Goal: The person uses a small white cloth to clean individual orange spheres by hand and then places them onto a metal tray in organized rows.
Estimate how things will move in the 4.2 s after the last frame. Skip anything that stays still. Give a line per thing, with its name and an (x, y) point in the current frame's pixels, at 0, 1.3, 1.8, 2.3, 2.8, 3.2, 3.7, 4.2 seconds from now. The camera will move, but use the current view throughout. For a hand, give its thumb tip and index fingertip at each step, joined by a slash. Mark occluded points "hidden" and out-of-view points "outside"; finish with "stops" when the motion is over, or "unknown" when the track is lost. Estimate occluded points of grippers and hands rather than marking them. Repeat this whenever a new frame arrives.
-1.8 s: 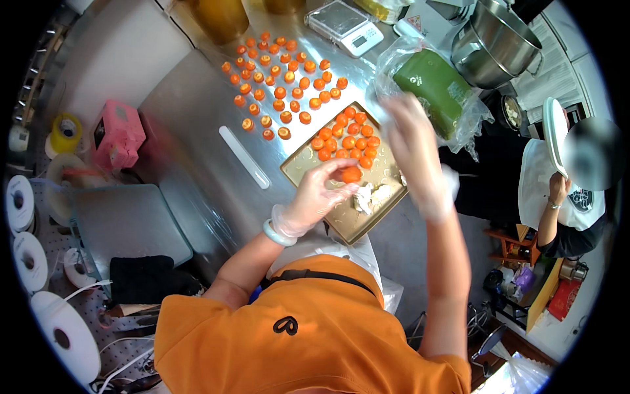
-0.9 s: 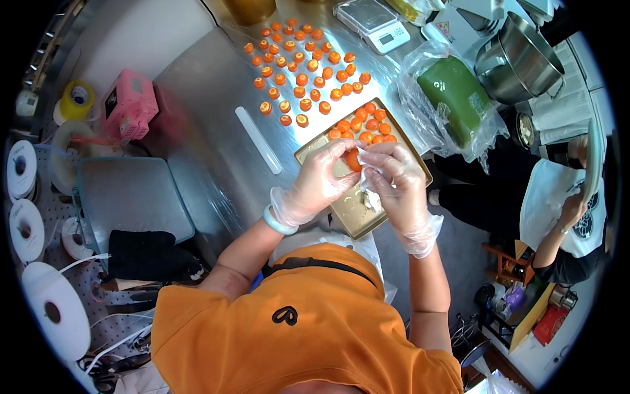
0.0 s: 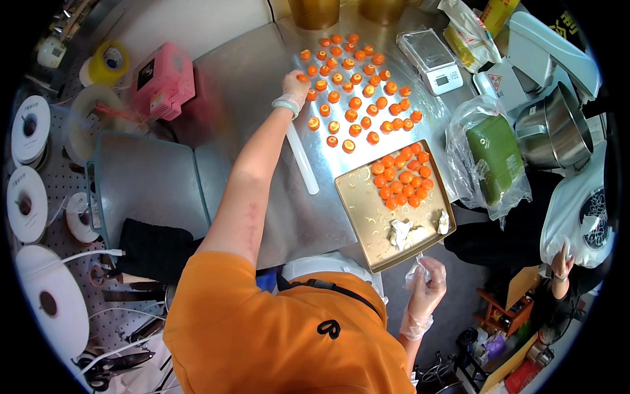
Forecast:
orange sphere: (302, 78) (314, 85) stops
orange sphere: (427, 184) (427, 184) hidden hidden hidden (440, 190) (427, 210) (418, 217)
small white cloth: (417, 272) hidden hidden hidden hidden (427, 271) (445, 234) (425, 226)
left hand: (307, 83)/(302, 74) (386, 185)/(391, 142) (421, 196)/(426, 186) (421, 183)/(422, 181) (424, 178)/(424, 181) (437, 198)/(445, 189) (423, 206)/(432, 198) (421, 236)/(436, 208)
right hand: (418, 269)/(420, 261) (440, 243)/(425, 262) (434, 266)/(420, 284) (431, 275)/(418, 293) (432, 272)/(417, 288) (448, 258)/(434, 260) (452, 236)/(454, 222) (428, 232)/(435, 222)

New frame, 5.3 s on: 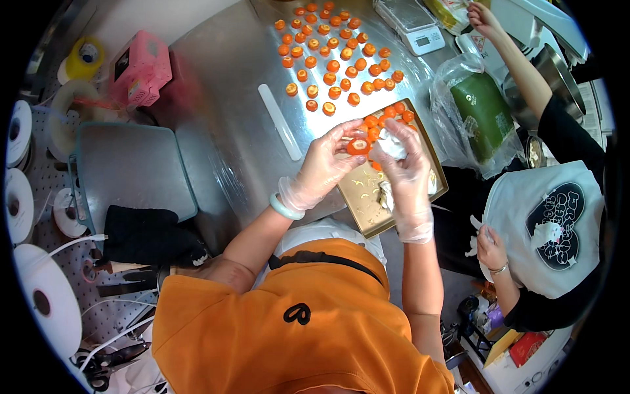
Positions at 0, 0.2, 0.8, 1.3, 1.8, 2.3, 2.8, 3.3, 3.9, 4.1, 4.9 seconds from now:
orange sphere: (358, 147) (364, 149) (381, 155) (379, 162) (379, 221) (383, 210) (376, 183) (261, 60) (269, 62) (266, 63) (278, 67)
small white cloth: (392, 144) (375, 154) (405, 158) (387, 163) (385, 200) (421, 194) (392, 193) (400, 222) hidden hidden (392, 226)
left hand: (364, 160)/(364, 122) (369, 168)/(377, 125) (384, 171)/(383, 128) (374, 175)/(383, 133) (375, 222)/(395, 202) (382, 220)/(402, 182) (379, 201)/(396, 158) (270, 64)/(264, 55) (273, 67)/(264, 53) (271, 67)/(263, 53) (404, 163)/(413, 151)
right hand: (379, 156)/(384, 126) (370, 162)/(371, 140) (405, 156)/(406, 139) (386, 151)/(393, 144) (387, 181)/(388, 179) (426, 172)/(421, 184) (386, 180)/(396, 185) (403, 210)/(406, 217) (405, 191)/(413, 176) (405, 184)/(413, 170) (398, 220)/(392, 216)

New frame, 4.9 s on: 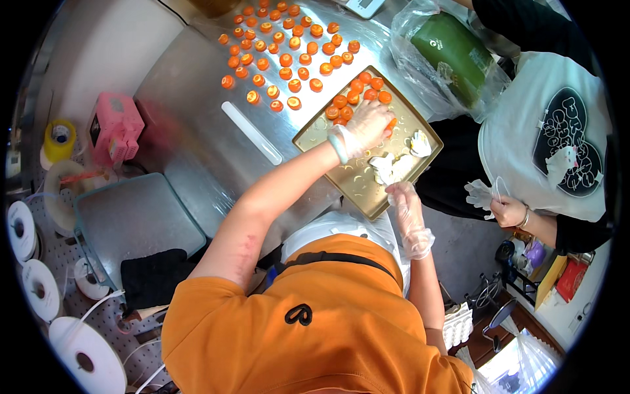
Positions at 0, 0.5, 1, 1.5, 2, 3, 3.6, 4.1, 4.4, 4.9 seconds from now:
orange sphere: hidden hidden hidden (430, 145) (408, 144) (430, 166) (427, 167) (406, 153) (398, 145) (421, 157)
small white cloth: (393, 199) (400, 192) (404, 192) (445, 147) (524, 150) (454, 165) (446, 167) (523, 159) (508, 158) (461, 171)
left hand: (386, 132)/(391, 117) (386, 125)/(383, 118) (390, 124)/(385, 117) (423, 135)/(434, 135) (403, 136)/(413, 134) (425, 164)/(434, 154) (422, 166)/(431, 155) (400, 151)/(407, 134) (397, 147)/(399, 133) (423, 172)/(426, 150)
right hand: (397, 192)/(390, 189) (405, 198)/(399, 185) (404, 198)/(403, 184) (439, 160)/(450, 151) (525, 155)/(540, 153) (444, 168)/(449, 163) (439, 171)/(444, 166) (526, 153)/(538, 156) (511, 152)/(523, 148) (454, 178)/(457, 172)

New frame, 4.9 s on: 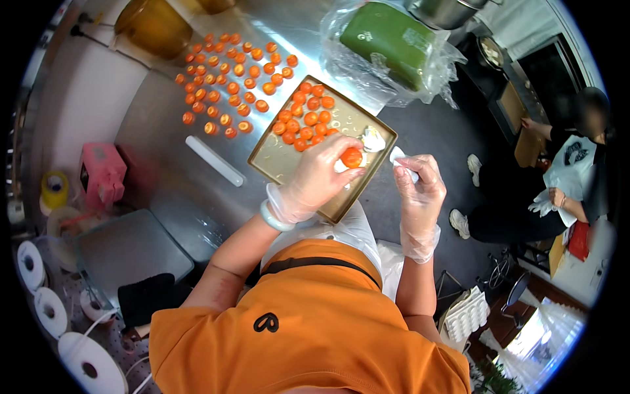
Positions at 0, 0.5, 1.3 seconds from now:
orange sphere: (351, 157) (344, 165) (174, 106)
small white cloth: (401, 162) (363, 160) hidden
left hand: (362, 171)/(358, 147) (356, 174)/(352, 154) (182, 104)/(174, 102)
right hand: (394, 170)/(397, 163) (360, 171)/(364, 160) unknown

